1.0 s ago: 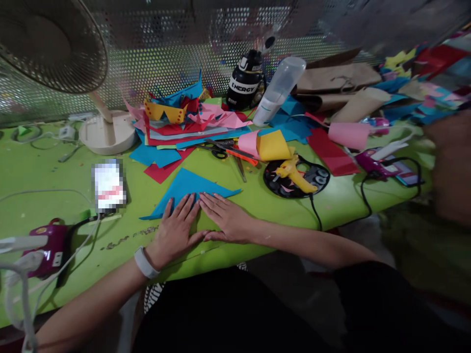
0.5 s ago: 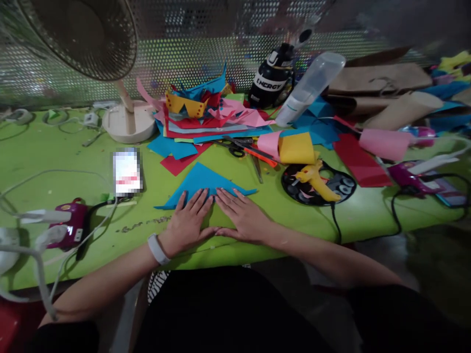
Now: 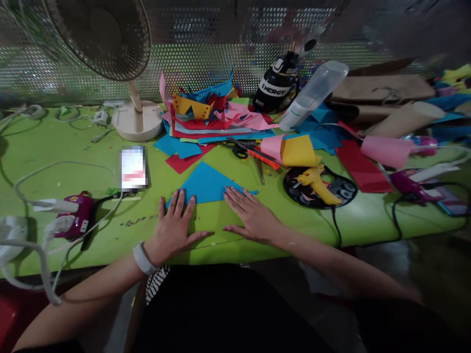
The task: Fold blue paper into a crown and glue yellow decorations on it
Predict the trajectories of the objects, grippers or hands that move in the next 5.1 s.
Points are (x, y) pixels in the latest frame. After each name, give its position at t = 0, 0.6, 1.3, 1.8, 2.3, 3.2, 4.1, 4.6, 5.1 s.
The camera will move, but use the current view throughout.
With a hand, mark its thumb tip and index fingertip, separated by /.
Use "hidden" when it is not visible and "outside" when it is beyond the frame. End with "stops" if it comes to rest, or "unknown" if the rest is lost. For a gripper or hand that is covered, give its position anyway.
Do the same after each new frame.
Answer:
left hand: (209, 233)/(195, 197) (198, 231)/(175, 196) (202, 235)/(185, 198) (197, 236)/(178, 196) (195, 235)/(177, 195) (193, 203)/(195, 201) (196, 199)/(196, 198) (196, 191)/(195, 190) (210, 207)/(209, 189)
right hand: (225, 229)/(225, 195) (240, 223)/(243, 190) (241, 221)/(244, 192) (193, 202)/(209, 205) (230, 198)/(249, 198) (222, 200)/(215, 198) (224, 194)/(220, 196) (217, 188)/(221, 192) (216, 189)/(220, 191)

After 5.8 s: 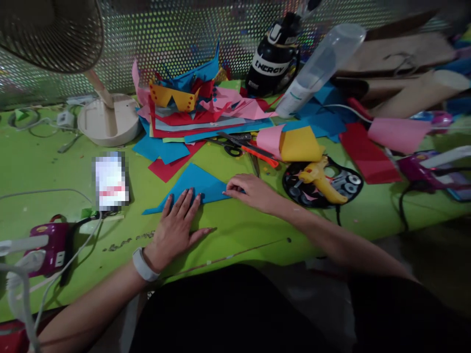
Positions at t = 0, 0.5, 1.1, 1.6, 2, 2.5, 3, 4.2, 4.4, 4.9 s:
left hand: (210, 230)/(204, 195) (210, 229)/(202, 196) (210, 229)/(201, 196) (212, 233)/(198, 198) (211, 231)/(199, 197) (192, 236)/(178, 201) (179, 244)/(161, 206) (205, 200)/(203, 197) (203, 202)/(197, 202) (207, 205)/(197, 203)
right hand: (223, 192)/(228, 194) (213, 210)/(208, 190) (203, 229)/(199, 198) (205, 230)/(200, 200) (205, 230)/(200, 200) (221, 227)/(219, 191) (231, 215)/(234, 188) (208, 208)/(226, 207) (206, 209)/(226, 205) (203, 212)/(225, 204)

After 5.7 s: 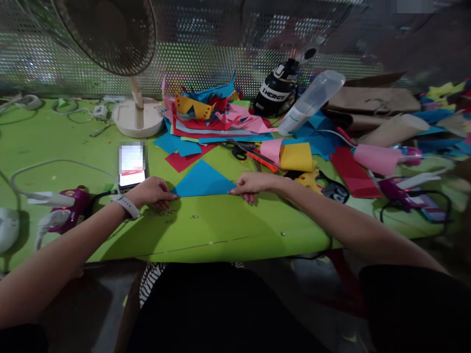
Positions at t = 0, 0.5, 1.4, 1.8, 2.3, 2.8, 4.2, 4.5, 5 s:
folded blue paper triangle: (203, 181) (204, 182) (203, 173) (203, 171) (207, 161) (202, 163) (227, 190) (235, 184) (235, 183)
left hand: (181, 199)/(169, 198) (167, 199)/(155, 198) (201, 187)/(205, 189) (204, 190)/(204, 191) (194, 183)/(206, 181) (212, 179)/(212, 188) (220, 190)/(217, 192) (236, 181)/(223, 188) (230, 183)/(217, 188)
right hand: (224, 197)/(242, 196) (241, 197)/(259, 197) (219, 189)/(222, 189) (219, 191)/(222, 191) (231, 188)/(224, 187) (232, 187)/(226, 184) (232, 165)/(227, 174) (238, 157)/(229, 169) (244, 159)/(234, 169)

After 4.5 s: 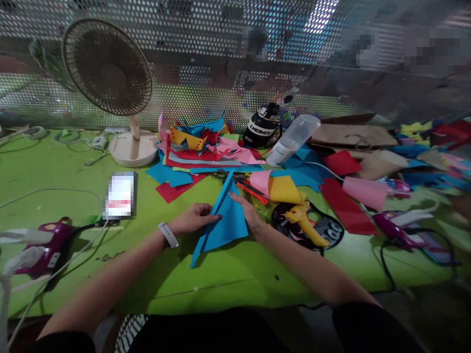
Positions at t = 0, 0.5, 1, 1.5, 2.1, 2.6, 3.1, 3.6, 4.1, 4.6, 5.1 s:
folded blue paper triangle: (225, 220) (226, 219) (226, 222) (215, 236) (210, 219) (213, 208) (203, 191) (215, 199) (217, 216) (215, 221) (215, 222)
left hand: (225, 218)/(213, 223) (220, 220)/(207, 223) (223, 222)/(211, 224) (211, 235)/(207, 234) (212, 209)/(204, 216) (211, 209)/(205, 214) (197, 197)/(194, 202) (204, 202)/(193, 209) (211, 211)/(205, 216) (207, 209)/(204, 205) (210, 212)/(209, 218)
right hand: (227, 192)/(220, 202) (234, 193)/(226, 202) (227, 198)/(222, 205) (217, 203)/(219, 206) (217, 231)/(206, 208) (219, 242)/(203, 245) (227, 214)/(223, 206) (236, 205)/(228, 199) (218, 241)/(204, 238) (216, 249)/(202, 247) (207, 236)/(219, 241)

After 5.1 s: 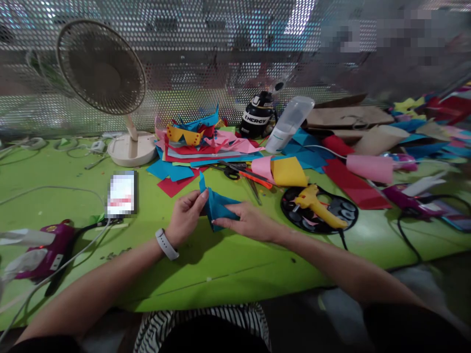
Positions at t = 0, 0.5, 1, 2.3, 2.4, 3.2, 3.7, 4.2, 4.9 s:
left hand: (214, 194)/(213, 204) (209, 192)/(211, 193) (207, 190)/(212, 195) (207, 197)/(216, 201) (212, 200)/(216, 203) (214, 200)/(217, 205) (214, 200)/(218, 203) (213, 199)/(215, 206) (210, 196)/(214, 200)
right hand: (212, 222)/(226, 228) (206, 219)/(220, 227) (208, 218)/(223, 225) (211, 214)/(209, 221) (211, 214)/(211, 223) (210, 214)/(217, 224) (210, 215)/(221, 224) (212, 221)/(220, 225) (219, 234)/(219, 228)

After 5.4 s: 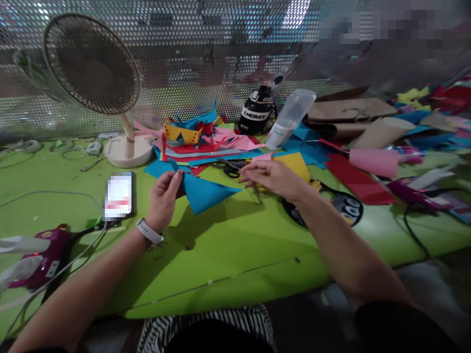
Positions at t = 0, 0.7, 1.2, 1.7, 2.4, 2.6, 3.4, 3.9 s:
folded blue paper triangle: (204, 192) (214, 189) (209, 185) (208, 186) (200, 194) stops
left hand: (184, 173)/(184, 179) (190, 178)/(190, 183) (185, 175)/(181, 179) (183, 174)/(183, 181) (216, 202)/(208, 191) (215, 202)/(209, 192) (212, 200)/(207, 192) (216, 201)/(206, 187)
right hand: (241, 174)/(241, 176) (221, 192)/(217, 185) (233, 176)/(231, 178) (232, 176)/(233, 182) (223, 185)/(225, 192) (225, 182)/(226, 191) (238, 169)/(239, 177) (219, 189)/(227, 199)

